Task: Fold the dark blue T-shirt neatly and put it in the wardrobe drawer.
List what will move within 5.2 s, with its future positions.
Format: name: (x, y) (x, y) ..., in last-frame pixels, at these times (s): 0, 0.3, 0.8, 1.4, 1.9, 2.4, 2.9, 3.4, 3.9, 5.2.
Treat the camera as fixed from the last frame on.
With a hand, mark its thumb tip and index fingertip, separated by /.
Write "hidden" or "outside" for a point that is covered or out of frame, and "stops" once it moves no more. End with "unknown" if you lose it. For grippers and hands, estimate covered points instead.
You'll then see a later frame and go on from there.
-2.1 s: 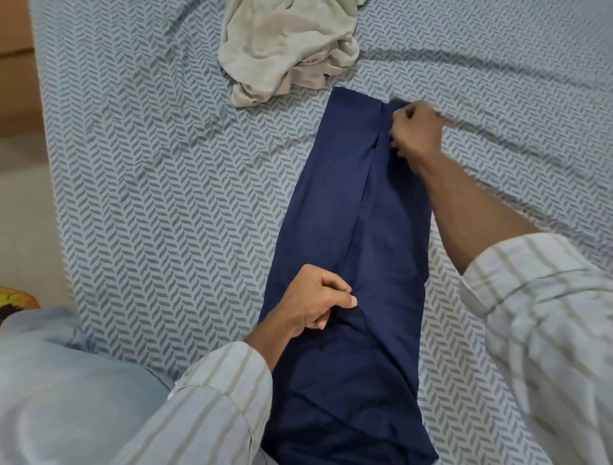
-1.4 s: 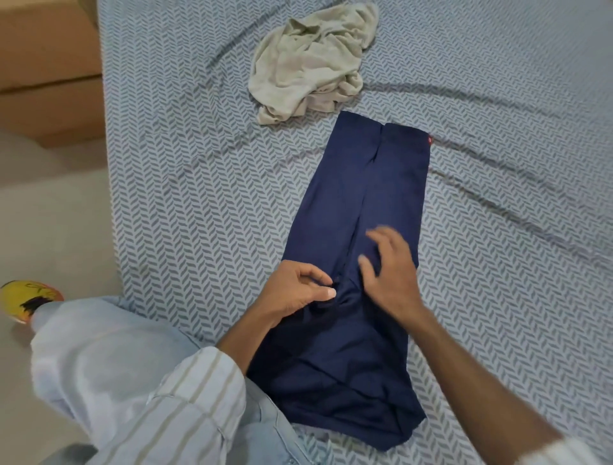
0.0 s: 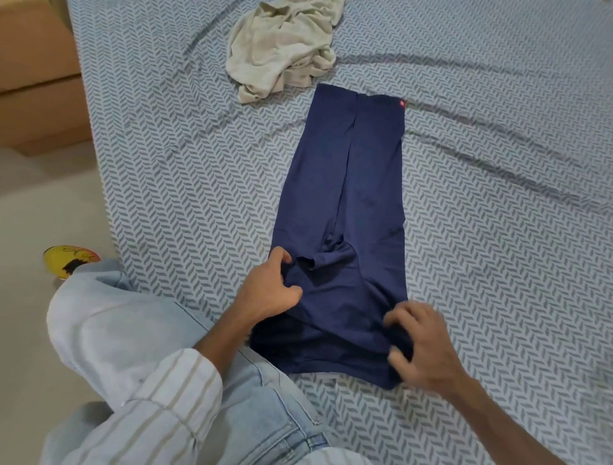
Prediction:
dark blue T-shirt: (340, 244) (343, 235) (342, 225) (347, 206) (344, 219) (341, 237) (341, 232) (339, 237) (341, 299) (333, 314)
left hand: (293, 287)/(290, 264) (286, 216)/(278, 206) (322, 109)/(309, 124) (329, 90)/(324, 91) (305, 148)/(308, 138) (307, 155)/(297, 154) (302, 148)/(300, 135) (310, 154)/(304, 144) (264, 242)/(279, 242) (297, 292)/(273, 269)
right hand: (393, 347)/(389, 325) (392, 187)/(406, 179) (387, 111)/(392, 120) (402, 102)/(400, 102) (405, 176)/(407, 161) (397, 160)/(408, 184) (392, 157)/(396, 163) (386, 173)/(389, 170) (414, 279)/(416, 268) (358, 296)/(386, 280)

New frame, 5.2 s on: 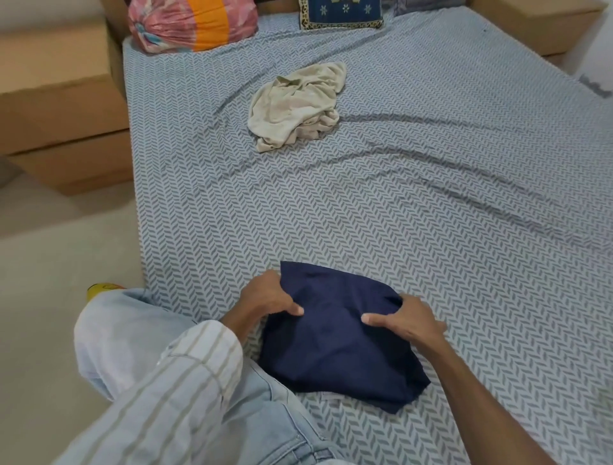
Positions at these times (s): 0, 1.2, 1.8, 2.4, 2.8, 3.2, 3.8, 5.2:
dark blue T-shirt: (337, 336) (253, 291) (249, 294) (261, 291) (255, 291) (243, 275) outside hidden
left hand: (305, 312)/(282, 293) (195, 354)/(215, 326) (222, 310)/(217, 280) (212, 278)/(179, 273) (215, 284)/(201, 277) (196, 270)/(191, 250) outside unknown
right hand: (360, 316)/(386, 304) (321, 324)/(288, 302) (261, 300)/(259, 274) (294, 255)/(322, 249) (283, 270)/(294, 262) (274, 246)/(273, 237) (17, 211)/(6, 197) unknown

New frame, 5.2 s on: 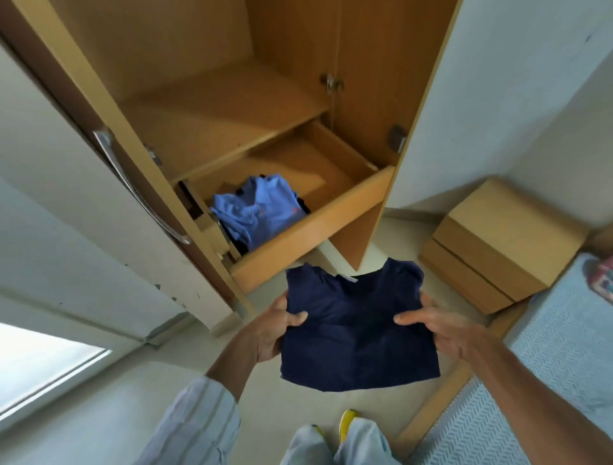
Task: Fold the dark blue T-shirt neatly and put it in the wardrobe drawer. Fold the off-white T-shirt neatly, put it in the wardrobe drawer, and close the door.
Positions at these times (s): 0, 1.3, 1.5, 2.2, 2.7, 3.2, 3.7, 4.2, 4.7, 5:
dark blue T-shirt: (357, 328) (325, 153) (321, 156) (321, 157) (339, 156) hidden hidden hidden hidden hidden
left hand: (311, 315)/(312, 291) (300, 177)/(288, 160) (304, 187)/(288, 172) (303, 192)/(287, 185) (381, 209)/(389, 204) (511, 350)/(519, 352) (480, 433)/(499, 426) (484, 453)/(507, 435) outside/(520, 443) outside/(515, 440)
right hand: (391, 327)/(387, 295) (345, 149)/(334, 131) (344, 156)/(336, 136) (351, 170)/(347, 171) (439, 227)/(429, 220) (574, 434)/(576, 421) outside outside outside outside

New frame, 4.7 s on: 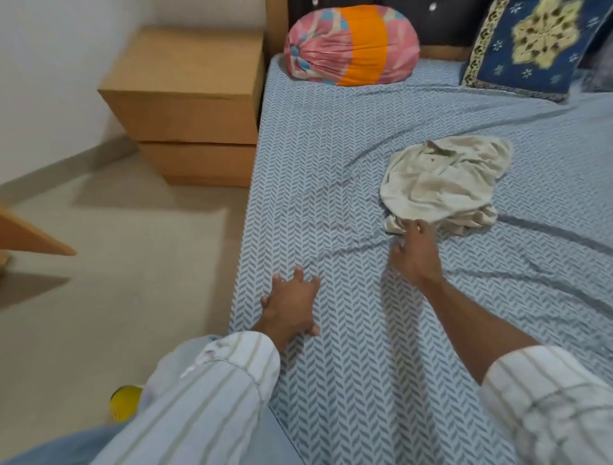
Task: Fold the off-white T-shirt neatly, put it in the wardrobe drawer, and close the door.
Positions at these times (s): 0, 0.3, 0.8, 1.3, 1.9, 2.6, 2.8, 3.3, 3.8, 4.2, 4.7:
off-white T-shirt: (443, 182) (443, 184) (437, 209) (437, 177) (429, 164) (400, 176) (421, 151) (411, 206) (395, 202) (427, 257) (448, 213)
left hand: (316, 332)/(316, 273) (314, 330)/(314, 274) (372, 256)/(380, 254) outside unknown
right hand: (395, 251)/(406, 231) (402, 235)/(403, 229) (391, 217)/(388, 222) (578, 110)/(552, 64) unknown

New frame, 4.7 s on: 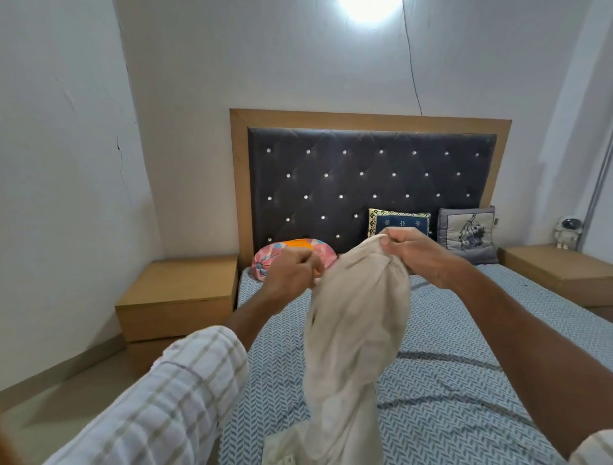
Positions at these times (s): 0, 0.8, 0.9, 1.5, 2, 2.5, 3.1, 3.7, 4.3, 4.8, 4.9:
off-white T-shirt: (351, 345) (336, 354) (324, 355) (334, 360) (317, 369) (338, 369) (343, 354) (363, 360) (400, 332) (412, 329) (413, 330)
left hand: (313, 259)/(320, 274) (344, 230)/(342, 246) (345, 230)/(340, 242) (291, 267)/(306, 261) (317, 253)/(322, 245) (279, 276)/(273, 279) (282, 256)/(280, 266) (293, 276)/(290, 276) (323, 204)/(312, 209) (322, 221)/(318, 227) (323, 225)/(318, 232)
right hand: (381, 239)/(377, 254) (337, 270)/(338, 253) (337, 267)/(339, 259) (377, 260)/(369, 265) (353, 296)/(352, 294) (401, 283)/(394, 288) (401, 248)/(395, 262) (433, 277)/(440, 277) (506, 217)/(516, 232) (530, 214)/(524, 227) (531, 212)/(524, 230)

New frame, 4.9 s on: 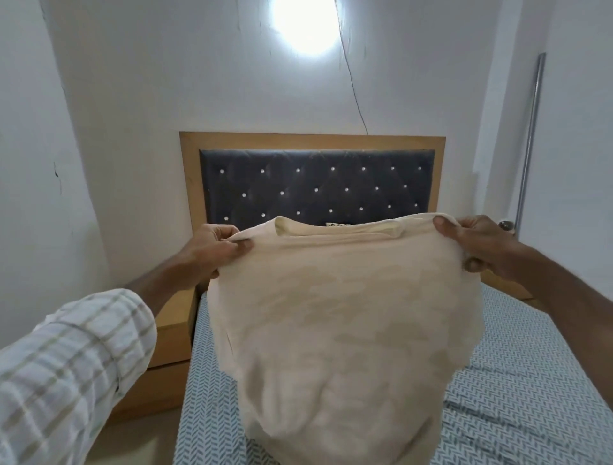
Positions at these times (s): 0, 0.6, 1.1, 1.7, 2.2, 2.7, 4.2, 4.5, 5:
off-white T-shirt: (343, 336) (332, 339) (328, 338) (322, 392) (319, 227) (317, 359) (330, 460) (329, 458) (319, 459)
left hand: (255, 242)/(251, 249) (237, 219)/(242, 221) (222, 252)/(231, 257) (249, 302)/(246, 306) (239, 150)/(244, 153) (231, 397)/(237, 383) outside outside outside
right hand: (434, 218)/(433, 235) (420, 239)/(422, 239) (444, 253)/(437, 257) (390, 292)/(390, 301) (412, 150)/(413, 168) (423, 386)/(407, 367) outside outside outside

